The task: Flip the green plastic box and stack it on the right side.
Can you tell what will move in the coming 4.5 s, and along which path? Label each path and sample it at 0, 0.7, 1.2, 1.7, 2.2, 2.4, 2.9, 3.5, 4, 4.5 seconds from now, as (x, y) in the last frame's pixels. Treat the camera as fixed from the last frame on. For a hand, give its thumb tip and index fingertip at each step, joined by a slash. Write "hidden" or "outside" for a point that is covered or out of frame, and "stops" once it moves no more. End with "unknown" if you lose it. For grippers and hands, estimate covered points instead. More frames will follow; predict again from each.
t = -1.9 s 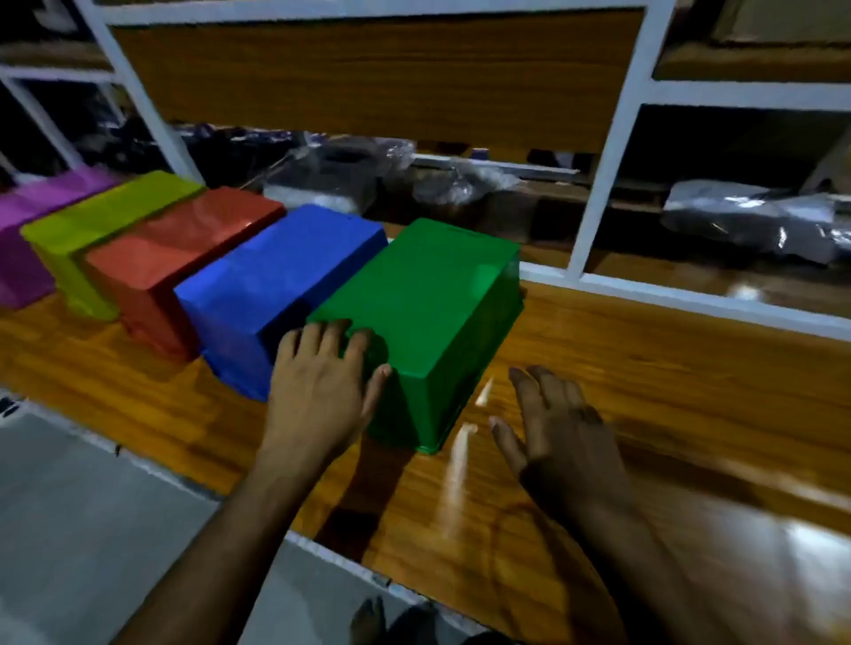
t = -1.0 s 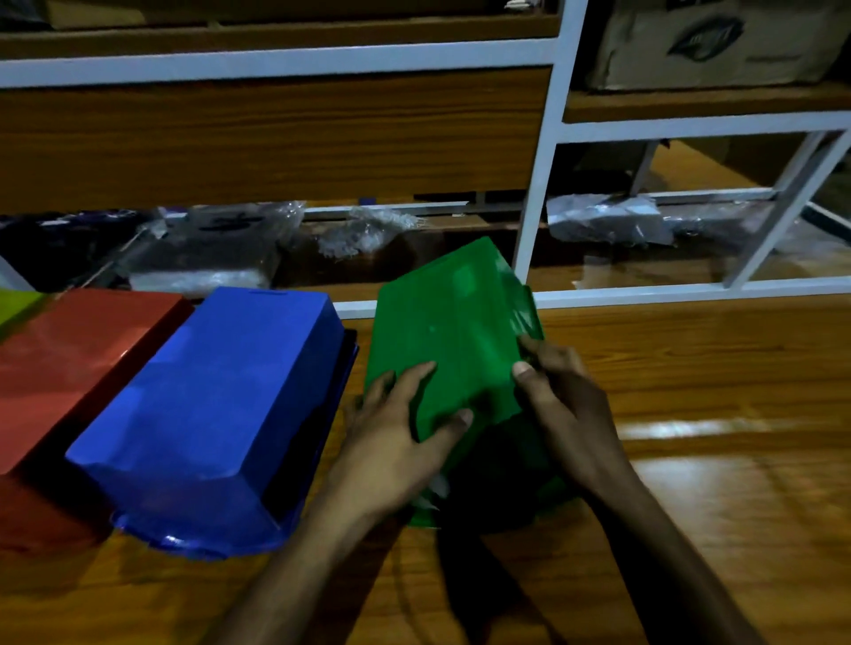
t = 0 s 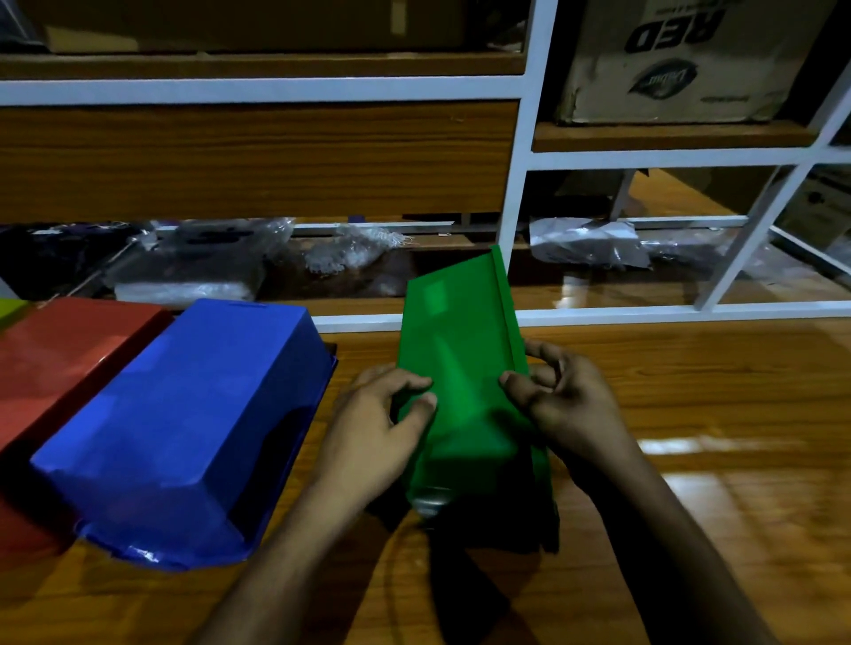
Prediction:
green plastic box: (468, 399) (461, 415) (483, 430) (752, 572) outside outside outside outside outside outside
left hand: (431, 389)/(432, 381) (372, 413)/(371, 406) (389, 421)/(403, 391) (623, 478)/(645, 455) outside outside outside outside outside outside
right hand: (501, 372)/(509, 341) (542, 411)/(542, 387) (574, 418)/(559, 412) outside outside unknown

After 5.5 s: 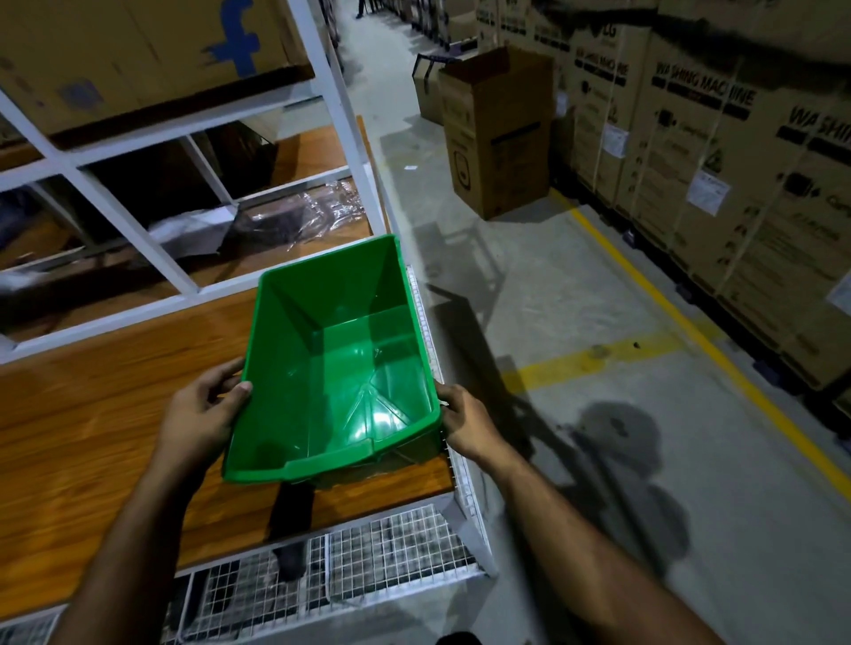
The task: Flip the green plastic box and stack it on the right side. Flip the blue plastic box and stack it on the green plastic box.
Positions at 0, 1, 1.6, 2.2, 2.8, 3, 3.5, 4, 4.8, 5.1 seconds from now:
green plastic box: (336, 364) (338, 365) (352, 347) stops
left hand: (246, 383)/(242, 354) (245, 384)/(241, 353) (233, 372)/(227, 347) (110, 447)/(108, 407) outside outside outside outside outside outside
right hand: (430, 404)/(422, 385) (427, 405)/(422, 386) (450, 350)/(450, 321) (202, 413)/(217, 365) outside outside outside outside outside outside

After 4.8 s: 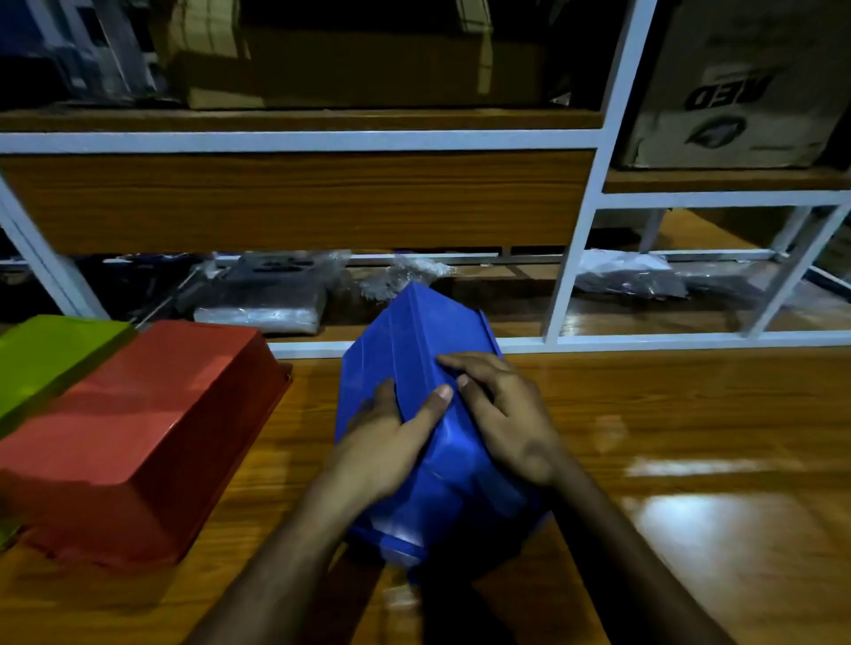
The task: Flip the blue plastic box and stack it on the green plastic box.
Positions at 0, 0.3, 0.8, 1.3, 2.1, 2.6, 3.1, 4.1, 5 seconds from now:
blue plastic box: (432, 423) (436, 425) (459, 428) (423, 434) (410, 443) (506, 469) outside outside outside
left hand: (444, 385)/(397, 375) (424, 390)/(402, 346) (424, 413)/(418, 393) (402, 387)/(392, 371) (325, 452)/(340, 424) (412, 447)/(433, 416) (847, 595)/outside outside outside
right hand: (460, 377)/(439, 359) (499, 400)/(507, 389) (493, 380)/(492, 363) (502, 418)/(508, 389) (491, 421)/(482, 414) (613, 483)/(603, 481) outside outside outside

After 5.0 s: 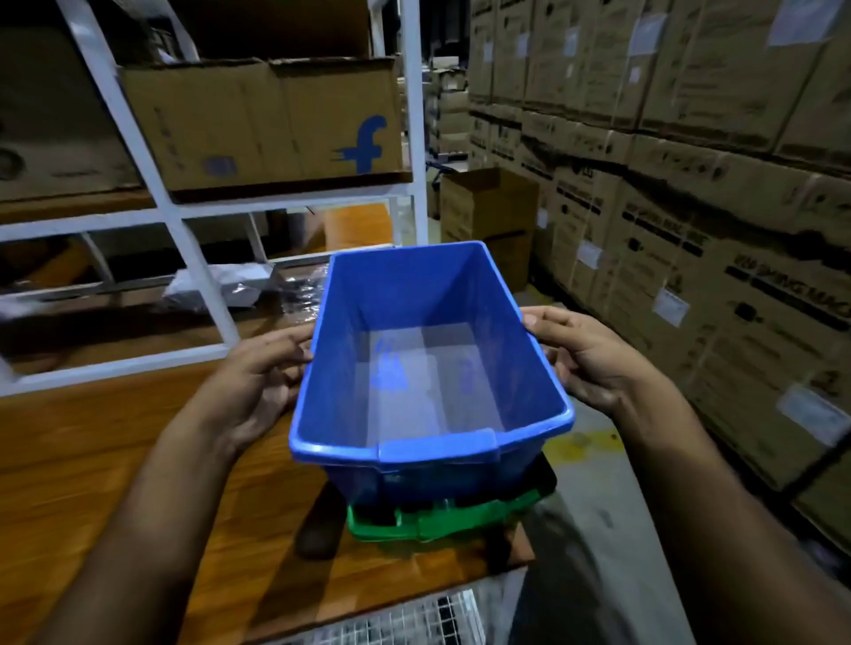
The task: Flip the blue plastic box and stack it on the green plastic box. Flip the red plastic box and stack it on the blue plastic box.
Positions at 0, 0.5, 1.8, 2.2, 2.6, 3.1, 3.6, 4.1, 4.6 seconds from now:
blue plastic box: (422, 372) (431, 407) (451, 386) (451, 386) hidden hidden hidden hidden hidden
left hand: (318, 357)/(339, 329) (337, 419)/(348, 390) (196, 583)/(196, 531) outside outside outside outside outside outside
right hand: (520, 319)/(502, 319) (511, 373)/(501, 374) (333, 534)/(338, 476) outside outside outside outside outside outside

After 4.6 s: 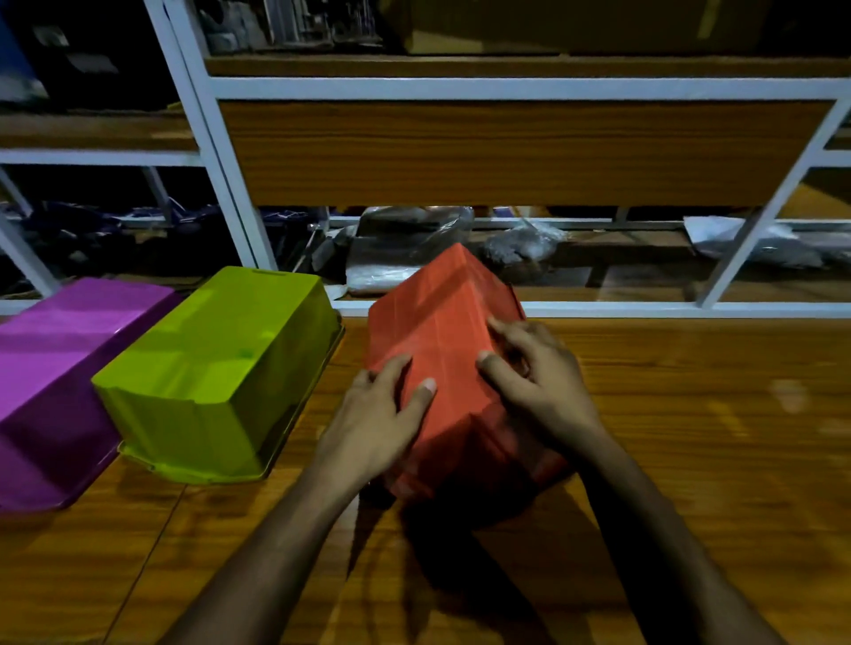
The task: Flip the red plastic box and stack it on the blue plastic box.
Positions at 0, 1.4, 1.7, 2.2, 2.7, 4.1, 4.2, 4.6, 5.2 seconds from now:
red plastic box: (459, 379) (467, 378) (455, 382) (439, 391) (504, 425) outside outside outside outside
left hand: (433, 381)/(410, 351) (467, 329)/(449, 323) (424, 344)/(408, 330) (359, 392)/(372, 377) (415, 400)/(434, 373) outside outside outside outside
right hand: (481, 357)/(485, 323) (492, 338)/(478, 321) (525, 338)/(519, 325) (522, 371)/(510, 348) (606, 420)/(591, 419) unknown

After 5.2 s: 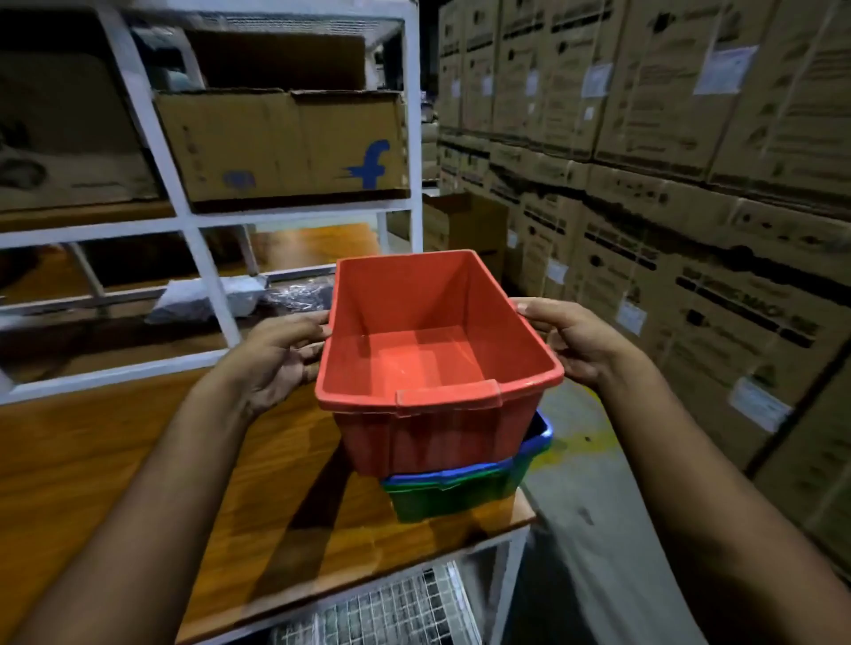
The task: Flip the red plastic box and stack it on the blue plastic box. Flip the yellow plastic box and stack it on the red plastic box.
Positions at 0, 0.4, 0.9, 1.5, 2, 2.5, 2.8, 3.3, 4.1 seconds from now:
red plastic box: (428, 356) (452, 359) (450, 383) (428, 388) hidden hidden hidden hidden hidden
left hand: (330, 336)/(350, 317) (364, 361)/(377, 340) (366, 403)/(365, 380) (182, 478)/(185, 444) outside outside outside outside outside
right hand: (515, 311)/(495, 309) (519, 321)/(500, 320) (515, 360)/(503, 356) (310, 438)/(317, 407) outside outside outside outside outside

